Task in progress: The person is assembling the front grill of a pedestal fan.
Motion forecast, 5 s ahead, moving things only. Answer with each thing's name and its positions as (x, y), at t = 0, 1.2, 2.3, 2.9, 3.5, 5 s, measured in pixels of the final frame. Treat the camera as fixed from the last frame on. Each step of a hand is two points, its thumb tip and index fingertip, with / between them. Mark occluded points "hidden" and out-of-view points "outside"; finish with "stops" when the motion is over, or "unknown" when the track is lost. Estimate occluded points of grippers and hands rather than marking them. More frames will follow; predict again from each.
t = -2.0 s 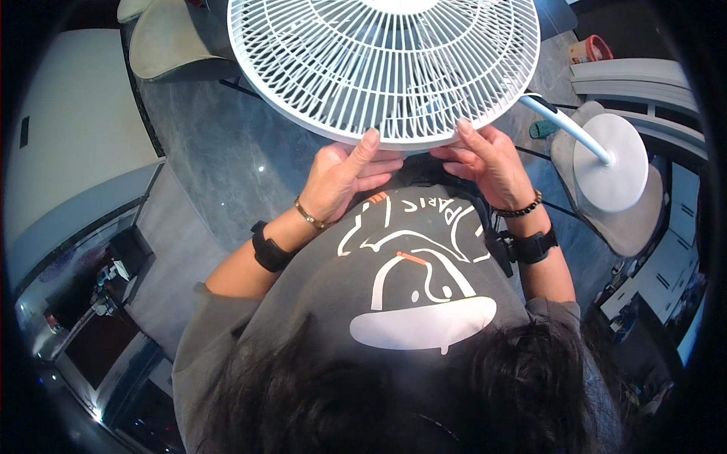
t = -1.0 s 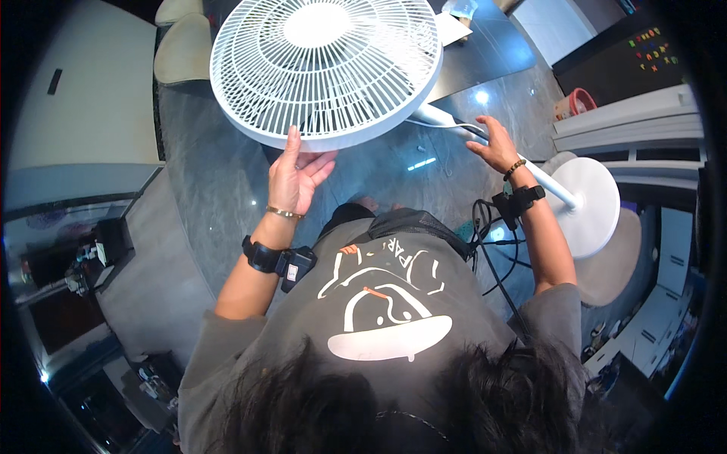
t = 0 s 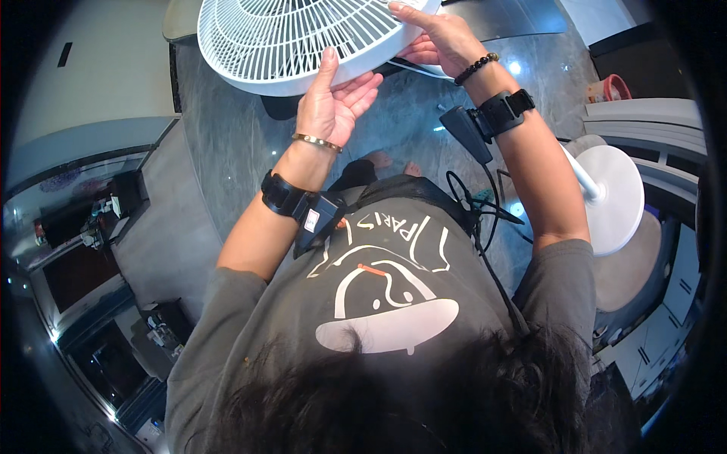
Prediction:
white pedestal fan: (318, 32) (297, 25) (355, 39) (333, 39) (325, 36) (306, 33)
left hand: (327, 47)/(354, 61) (220, 92)/(247, 97) outside/(261, 11) (240, 5)/(250, 12) (252, 3)/(258, 12) (242, 30)/(233, 45)
right hand: (392, 10)/(398, 25) outside/(405, 12) outside outside outside outside

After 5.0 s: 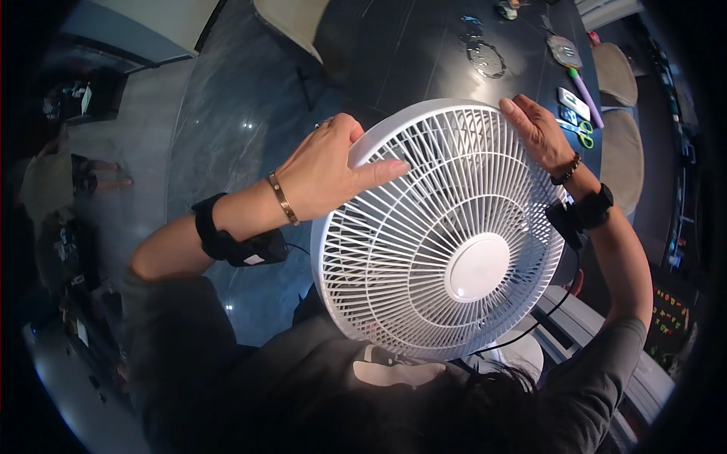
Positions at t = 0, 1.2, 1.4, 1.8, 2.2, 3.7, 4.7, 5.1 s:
white pedestal fan: (445, 235) (428, 244) (427, 243) (424, 237) (420, 239) (448, 239) (443, 242) (434, 237)
left hand: (398, 167)/(360, 145) (375, 211)/(358, 174) (379, 212)/(359, 176) (377, 209)/(356, 176) (380, 210)/(350, 188) (334, 255)/(324, 231) (438, 119)/(394, 109) (531, 152)/(492, 127)
right hand: (505, 102)/(509, 117) (446, 133)/(443, 101) (434, 135)/(436, 107) (427, 137)/(443, 111) (421, 137)/(438, 110) (540, 115)/(528, 120) (547, 199)/(535, 204) (563, 200)/(535, 202)

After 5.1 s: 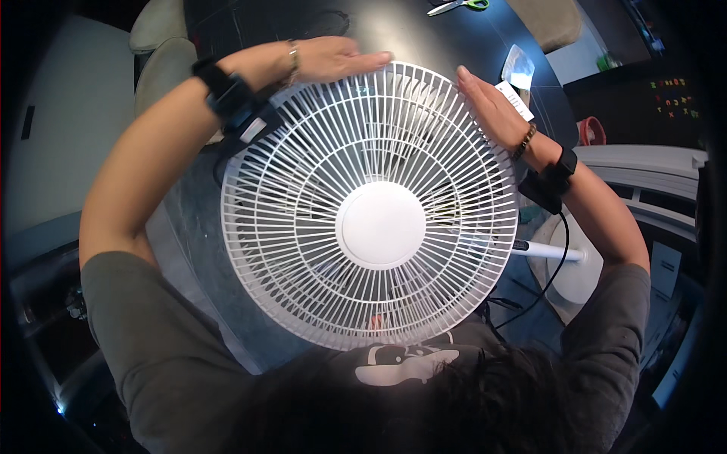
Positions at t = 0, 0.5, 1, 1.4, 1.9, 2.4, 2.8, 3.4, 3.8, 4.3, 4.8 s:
white pedestal fan: (375, 210) (372, 204) (375, 197) (374, 207) (370, 192) (364, 182) (363, 166) (357, 174) (347, 122) (345, 101) (342, 82)
left hand: (386, 62)/(348, 76) (435, 54)/(374, 66) (435, 82)/(392, 62) (479, 93)/(433, 84) (394, 32)/(361, 51) (203, 126)/(221, 132) (201, 109)/(220, 116) (271, 227)/(282, 219) (259, 166)/(278, 165) (254, 174)/(275, 175) (294, 156)/(291, 158)
right hand: (466, 69)/(458, 96) (451, 57)/(456, 97) (510, 137)/(503, 163) (506, 135)/(497, 163) (521, 214)/(507, 211) (480, 207)/(471, 209) (480, 184)/(470, 188) (469, 164)/(461, 161) (467, 102)/(452, 113) (472, 181)/(479, 155) (482, 182)/(481, 165)

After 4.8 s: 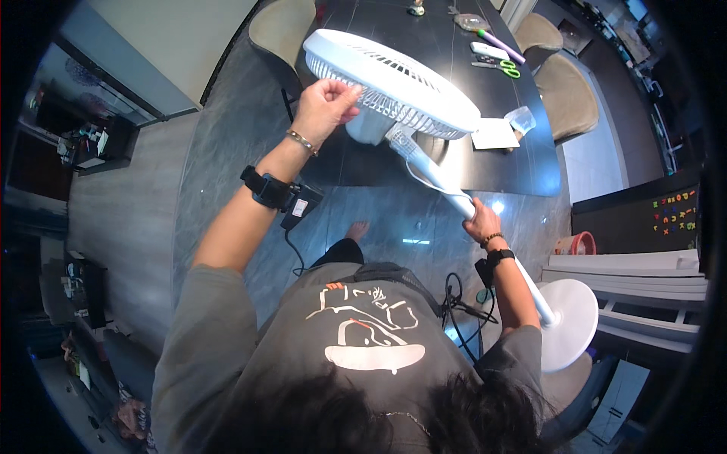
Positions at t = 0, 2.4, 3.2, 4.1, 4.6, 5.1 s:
white pedestal fan: (392, 96) (156, 218) (190, 234) (221, 159) (360, 193) (545, 343)
right hand: (468, 218)/(471, 204) (357, 237)/(348, 232) (354, 247)/(340, 246) (377, 266)/(362, 253) (424, 274)/(405, 257) unknown

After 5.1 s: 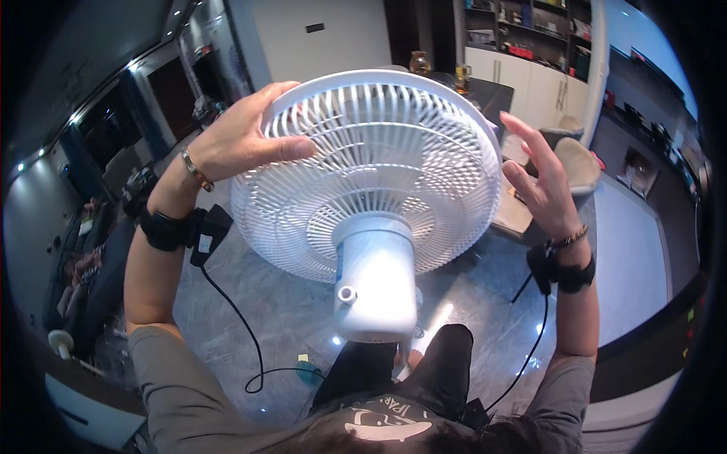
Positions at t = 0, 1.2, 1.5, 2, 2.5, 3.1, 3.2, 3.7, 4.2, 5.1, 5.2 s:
white pedestal fan: (369, 202) (373, 203) (370, 203) (375, 207) (380, 206) (384, 199) (376, 202) (366, 211) (378, 197) (395, 193) (393, 194)
left hand: (308, 152)/(306, 92) (322, 113)/(334, 95) (323, 103)/(338, 85) (337, 99)/(344, 94) (346, 97)/(349, 104) (308, 174)/(317, 125) (313, 182)/(307, 123) (325, 190)/(310, 114) (321, 185)/(305, 105) (363, 110)/(365, 71) (348, 88)/(365, 73)
right hand: (504, 168)/(509, 122) (426, 75)/(420, 74) (395, 76)/(392, 72) (371, 79)/(374, 78) (373, 76)/(377, 76) (405, 58)/(400, 64) (400, 64)/(394, 63) (404, 145)/(379, 64) (482, 160)/(447, 55) (448, 142)/(449, 69) (448, 129)/(445, 66)

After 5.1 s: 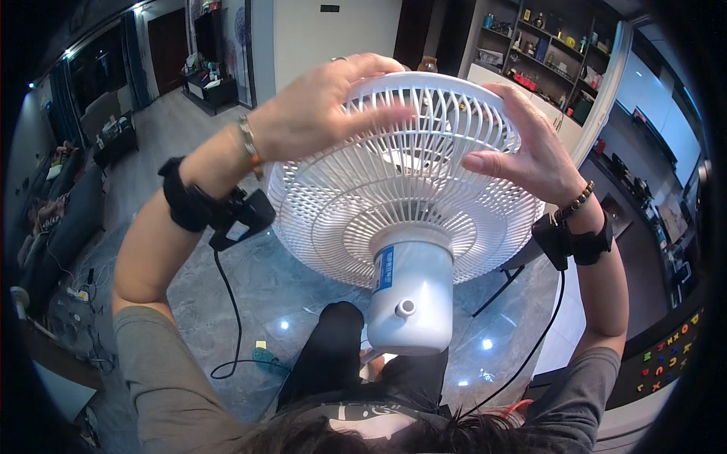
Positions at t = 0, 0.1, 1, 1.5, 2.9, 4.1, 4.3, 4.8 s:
left hand: (402, 121)/(405, 79) (392, 94)/(406, 80) (406, 79)/(419, 73) (403, 75)/(414, 68) (457, 78)/(453, 77) (351, 153)/(357, 69) (368, 170)/(366, 74) (379, 168)/(370, 76)
right hand: (470, 169)/(481, 97) (476, 158)/(478, 92) (453, 90)/(433, 74) (450, 79)/(435, 72) (511, 114)/(490, 117) (520, 214)/(523, 163) (484, 190)/(514, 88) (418, 161)/(428, 73)

